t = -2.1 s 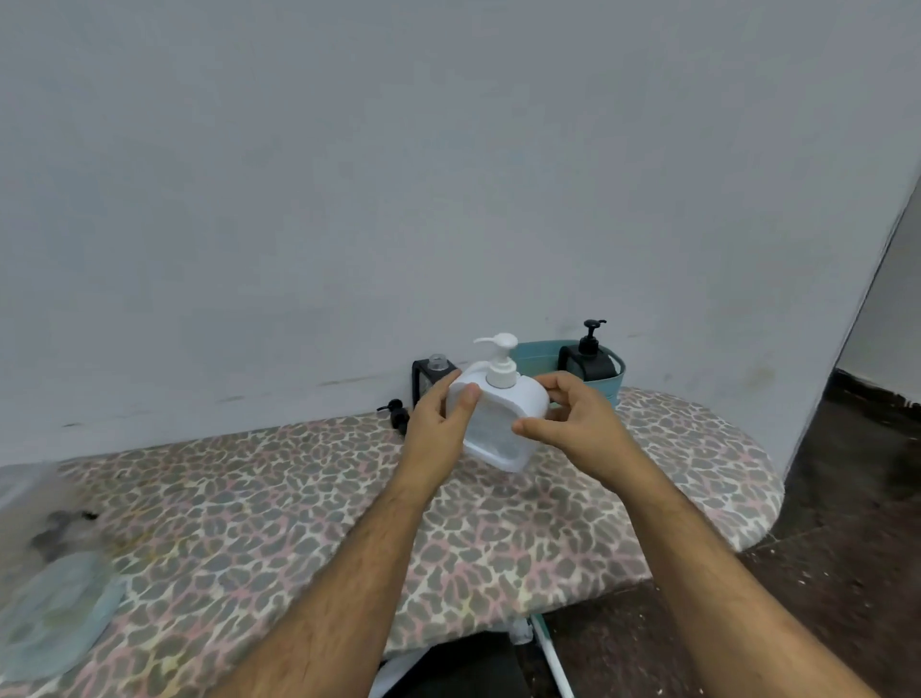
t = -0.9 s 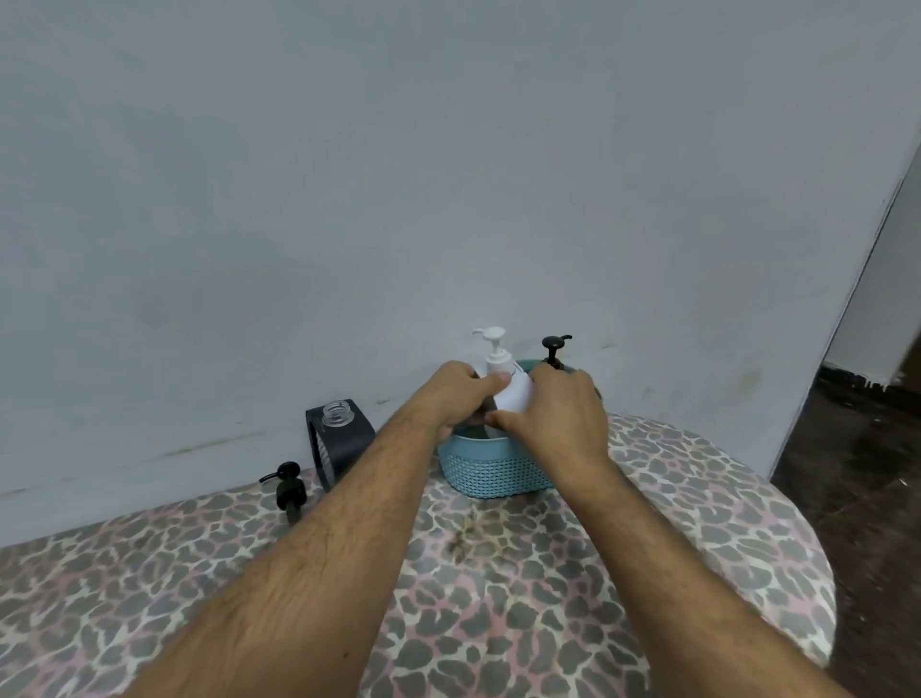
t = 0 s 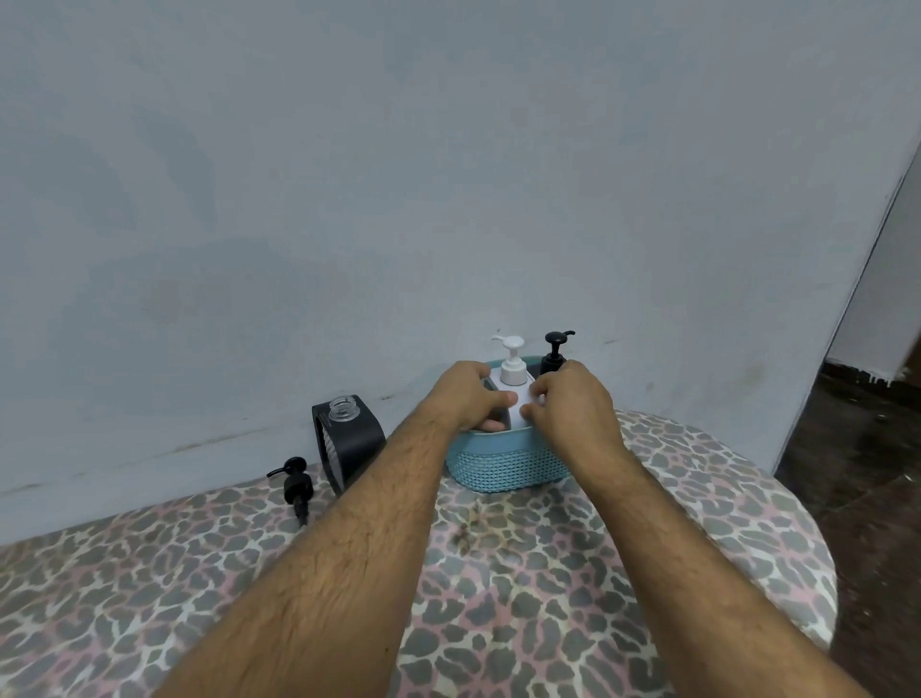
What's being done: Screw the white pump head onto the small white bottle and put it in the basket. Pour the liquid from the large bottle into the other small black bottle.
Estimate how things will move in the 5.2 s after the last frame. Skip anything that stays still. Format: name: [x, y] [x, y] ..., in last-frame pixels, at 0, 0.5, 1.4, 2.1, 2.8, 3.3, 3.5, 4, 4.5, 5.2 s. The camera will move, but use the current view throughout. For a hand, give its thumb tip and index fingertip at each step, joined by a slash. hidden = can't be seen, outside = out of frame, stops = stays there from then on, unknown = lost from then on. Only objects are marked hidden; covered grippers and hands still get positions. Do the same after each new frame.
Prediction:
small black square bottle: [348, 439] [348, 439] [349, 455] [344, 462] outside outside outside outside outside outside
left hand: [513, 400]/[498, 381] [476, 375]/[463, 361] [317, 424]/[305, 410] [303, 445]/[304, 429] outside/[18, 668] outside/[79, 660] outside/[77, 673] outside/[85, 660] outside outside
right hand: [528, 399]/[535, 392] [534, 383]/[526, 371] [329, 483]/[389, 422] [339, 503]/[365, 451] outside/[141, 675] outside/[179, 659] outside/[184, 662] outside/[188, 664] outside/[195, 657] outside/[186, 681]

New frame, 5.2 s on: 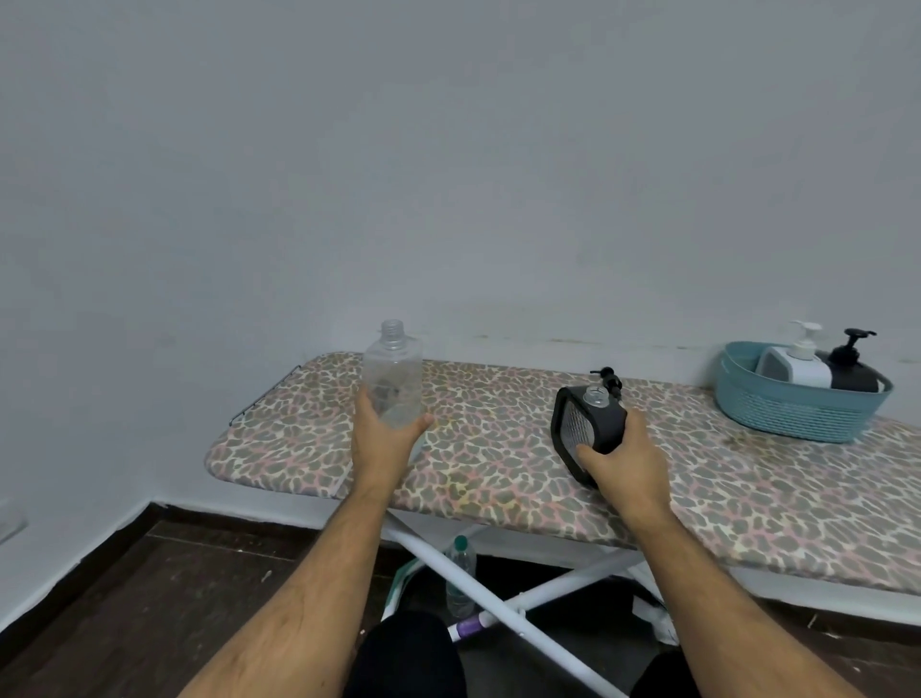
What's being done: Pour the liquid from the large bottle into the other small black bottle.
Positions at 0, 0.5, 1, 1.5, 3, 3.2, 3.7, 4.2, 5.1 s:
large clear plastic bottle: [393, 386] [444, 382] [509, 401] [511, 400] [513, 383] stops
left hand: [435, 414]/[368, 381] [462, 408]/[425, 367] [504, 422]/[499, 369] [499, 428]/[516, 373] [489, 403]/[528, 359] [487, 397]/[529, 357] [485, 394]/[530, 354] stops
right hand: [576, 443]/[610, 418] [579, 444]/[614, 413] [584, 440]/[617, 418] [588, 437]/[625, 419] stops

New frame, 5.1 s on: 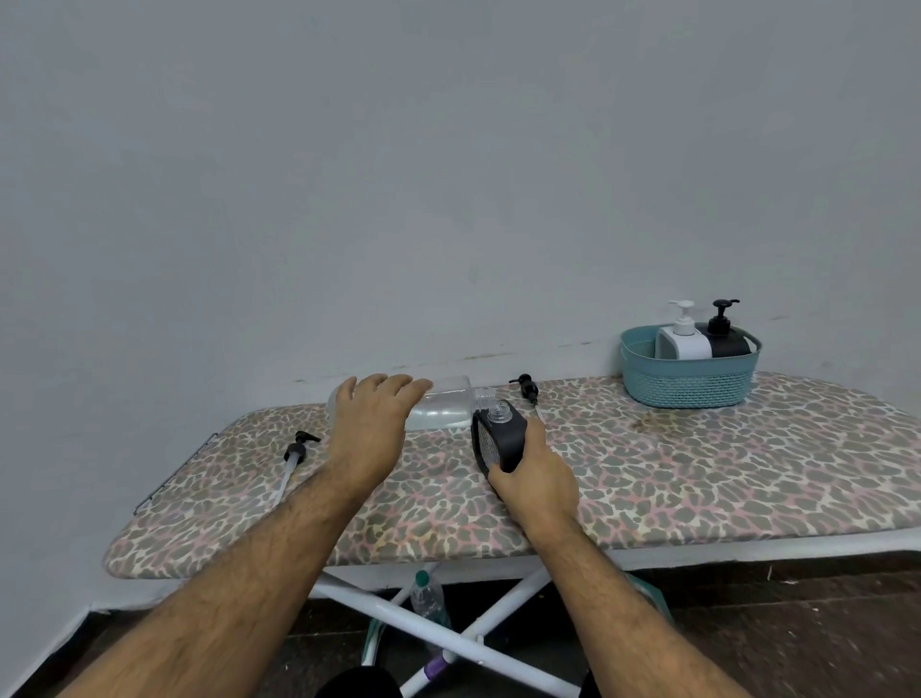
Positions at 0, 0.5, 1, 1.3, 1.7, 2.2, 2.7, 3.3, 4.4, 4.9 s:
large clear plastic bottle: [414, 406] [415, 405] [415, 404] [415, 404] [416, 403] [415, 402] [416, 401] [418, 414] [317, 429] [309, 433]
left hand: [386, 425]/[422, 380] [383, 425]/[422, 379] [383, 424]/[423, 378] [382, 424]/[423, 377] [381, 425]/[423, 379] [380, 425]/[424, 379] [377, 426]/[423, 379] [388, 442]/[419, 392] [342, 448]/[297, 425] [336, 461]/[273, 439]

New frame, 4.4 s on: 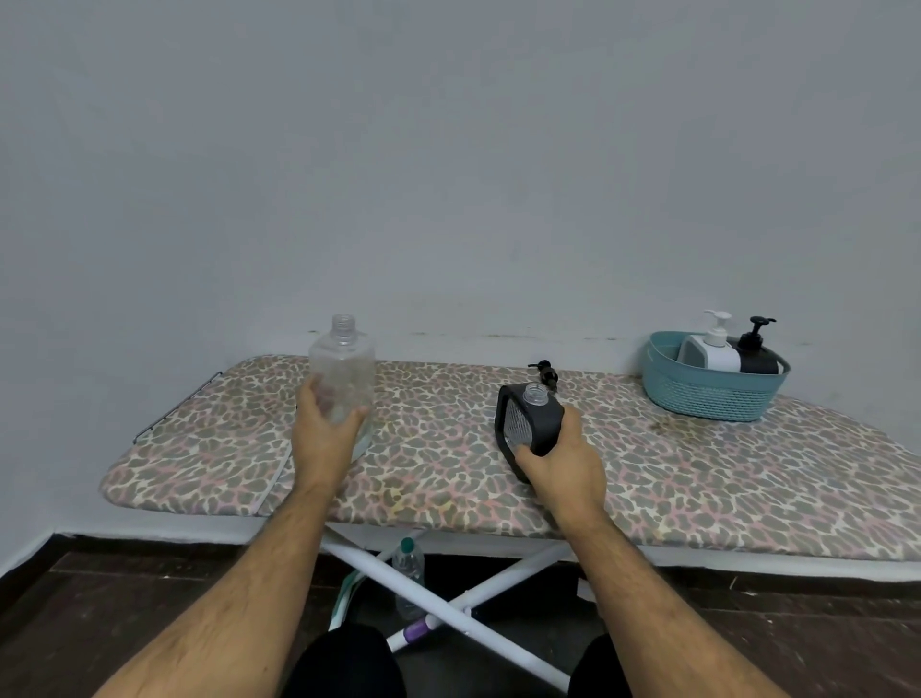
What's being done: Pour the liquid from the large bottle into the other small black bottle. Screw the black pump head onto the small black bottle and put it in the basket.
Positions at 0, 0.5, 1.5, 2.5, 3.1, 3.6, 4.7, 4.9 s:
small black square bottle: [528, 427] [528, 427] [521, 429] [509, 409] stops
black pump head with short tube: [547, 376] [547, 376] [547, 376] [546, 374] [555, 371] [547, 294] [516, 366] [519, 366]
left hand: [368, 406]/[324, 376] [361, 418]/[298, 386] [509, 444]/[490, 396] [498, 425]/[476, 389] [497, 417]/[478, 382] stops
right hand: [521, 442]/[555, 410] [521, 445]/[554, 418] [535, 452]/[531, 388] [539, 360]/[550, 380] [545, 366]/[552, 375] [546, 288]/[543, 291] [512, 371]/[516, 366] [505, 373]/[523, 367]

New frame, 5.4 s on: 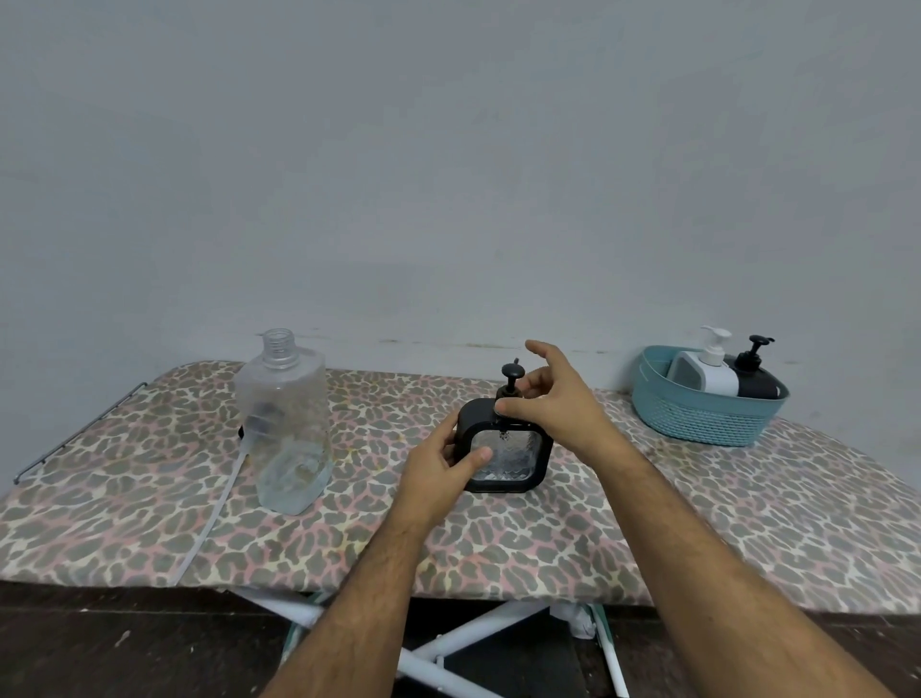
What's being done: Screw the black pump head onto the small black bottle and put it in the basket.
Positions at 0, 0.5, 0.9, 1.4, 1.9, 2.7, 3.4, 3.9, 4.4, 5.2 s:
small black square bottle: [504, 446] [503, 446] [504, 446] [502, 447] [499, 448] [501, 448] [493, 449] [503, 448] [523, 440] [684, 357]
black pump head with short tube: [509, 390] [511, 390] [509, 392] [510, 391] [508, 393] [510, 392] [509, 394] [511, 396] [527, 387] [696, 307]
left hand: [489, 450]/[465, 404] [489, 450]/[465, 402] [490, 451]/[468, 404] [490, 450]/[462, 404] [492, 453]/[466, 412] [492, 454]/[467, 414] [492, 454]/[468, 411] [490, 450]/[474, 404] [500, 443]/[480, 406] [641, 353]/[634, 330]
right hand: [499, 402]/[523, 343] [500, 401]/[528, 340] [499, 404]/[517, 347] [497, 404]/[512, 347] [483, 402]/[519, 365] [498, 408]/[526, 339] [493, 400]/[526, 368] [526, 428]/[536, 388] [552, 452]/[554, 412] [681, 375]/[711, 355]

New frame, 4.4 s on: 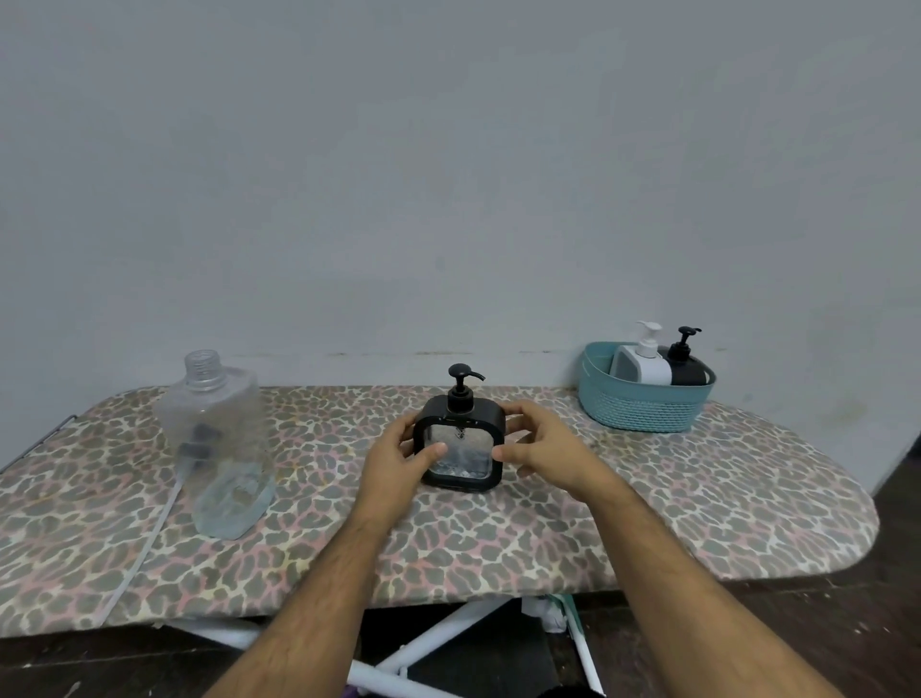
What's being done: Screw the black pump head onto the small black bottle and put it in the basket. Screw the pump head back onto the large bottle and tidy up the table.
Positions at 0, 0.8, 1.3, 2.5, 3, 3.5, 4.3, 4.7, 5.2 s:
small black square bottle: [459, 443] [599, 357] [627, 331] [615, 364] stops
black pump head with short tube: [460, 391] [608, 308] [631, 285] [615, 337] stops
large clear plastic bottle: [217, 446] [217, 446] [217, 446] [217, 446] [217, 446] [217, 446] [217, 446] [217, 446] [235, 437]
left hand: [442, 448]/[423, 412] [575, 350]/[567, 328] [592, 312]/[610, 304] [610, 352]/[612, 341] [624, 366]/[619, 349] [606, 358]/[596, 336] [395, 494]/[373, 454] [209, 501]/[174, 496] [241, 468]/[183, 436]
right hand: [492, 452]/[493, 413] [610, 368]/[636, 348] [624, 337]/[656, 323] [632, 365]/[631, 366] [638, 371]/[633, 376] [644, 370]/[637, 380] [442, 459]/[443, 469] [313, 481]/[312, 475] [258, 452]/[258, 410]

